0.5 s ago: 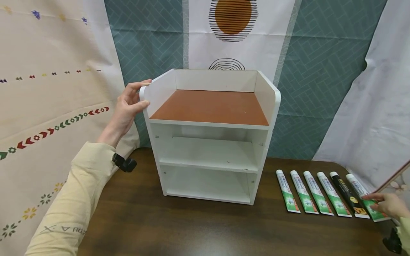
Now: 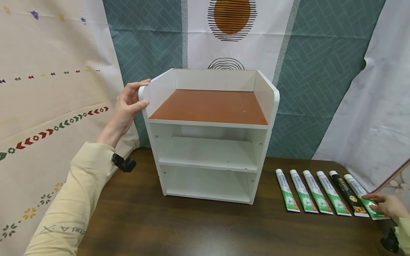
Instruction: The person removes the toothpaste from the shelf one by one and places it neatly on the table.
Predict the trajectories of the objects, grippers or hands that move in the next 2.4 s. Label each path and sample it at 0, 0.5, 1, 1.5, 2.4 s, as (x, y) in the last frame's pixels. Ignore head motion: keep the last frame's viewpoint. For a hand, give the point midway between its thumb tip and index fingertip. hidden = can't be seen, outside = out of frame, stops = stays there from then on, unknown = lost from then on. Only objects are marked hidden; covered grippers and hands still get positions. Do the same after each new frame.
right hand: (366, 202) (367, 202) (366, 201) (362, 193) (320, 170)

